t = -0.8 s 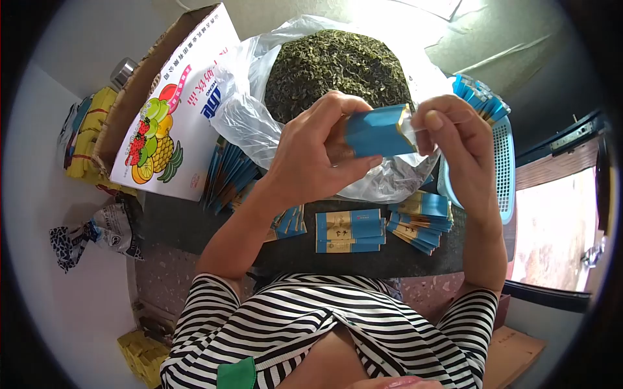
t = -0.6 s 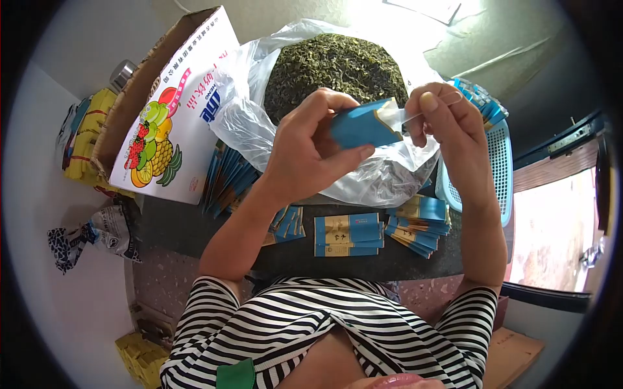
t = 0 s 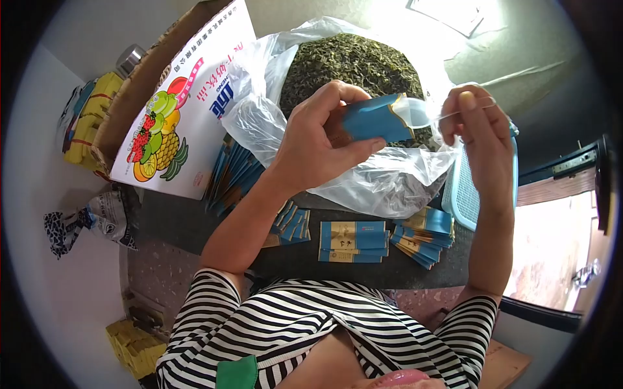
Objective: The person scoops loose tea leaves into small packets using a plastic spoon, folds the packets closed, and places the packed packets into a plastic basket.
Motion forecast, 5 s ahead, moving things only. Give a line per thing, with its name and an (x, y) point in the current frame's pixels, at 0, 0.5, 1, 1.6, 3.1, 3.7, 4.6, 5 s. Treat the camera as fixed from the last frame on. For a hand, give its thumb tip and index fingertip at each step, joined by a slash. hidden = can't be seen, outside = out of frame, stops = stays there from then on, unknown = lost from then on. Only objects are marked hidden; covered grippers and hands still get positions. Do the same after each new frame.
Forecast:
blue and gold tea packet: (368, 121) (351, 100) (337, 91) (348, 99) (339, 95) (344, 94) (386, 145) (525, 140)
clear plastic spoon: (440, 115) (399, 102) (405, 79) (384, 91) (412, 85) (416, 75) (527, 145) (554, 174)
left hand: (373, 145)/(367, 105) (359, 123)/(348, 86) (345, 106)/(334, 77) (356, 116)/(344, 86) (346, 112)/(334, 81) (355, 114)/(342, 82) (392, 166)/(402, 147) (405, 164)/(419, 149)
right hand: (465, 90)/(445, 107) (406, 90)/(402, 91) (419, 66)/(407, 75) (392, 78)/(383, 87) (429, 66)/(417, 78) (450, 79)/(435, 69) (423, 150)/(419, 138) (547, 132)/(543, 123)

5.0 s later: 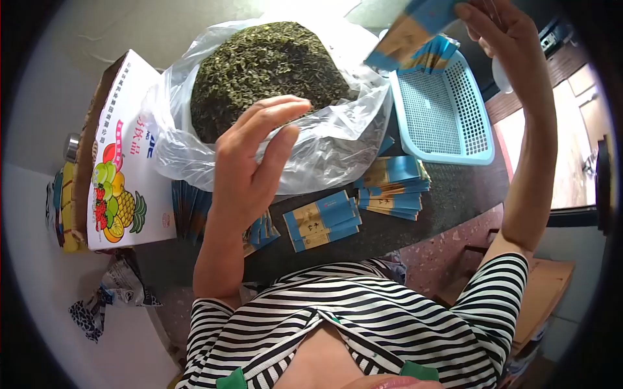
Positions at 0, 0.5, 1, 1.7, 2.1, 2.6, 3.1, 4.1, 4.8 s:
blue and gold tea packet: (413, 29) (440, 59) (434, 58) (428, 66) (428, 66) (428, 66) (428, 66) hidden hidden
clear plastic spoon: (500, 60) hidden hidden (459, 166) (415, 199) (434, 216) (383, 228) (290, 74) (268, 68)
blue and gold tea packet: (317, 211) (317, 211) (317, 211) (317, 211) (322, 206) (335, 218) (319, 227) (269, 101) (257, 97)
left hand: (295, 130)/(303, 109) (265, 187)/(265, 166) (250, 199)/(244, 183) (314, 230)/(312, 211) (318, 224)/(317, 210) (314, 240)/(307, 241) (295, 244)/(289, 246) (262, 122)/(241, 87) (256, 118)/(234, 85)
right hand: (464, 15)/(455, 9) (449, 53)/(448, 51) (443, 51)/(441, 43) (483, 137)/(455, 139) (448, 181)/(420, 181) (462, 211)/(440, 212) (395, 217)/(384, 223) (283, 57)/(286, 77) (262, 56)/(267, 74)

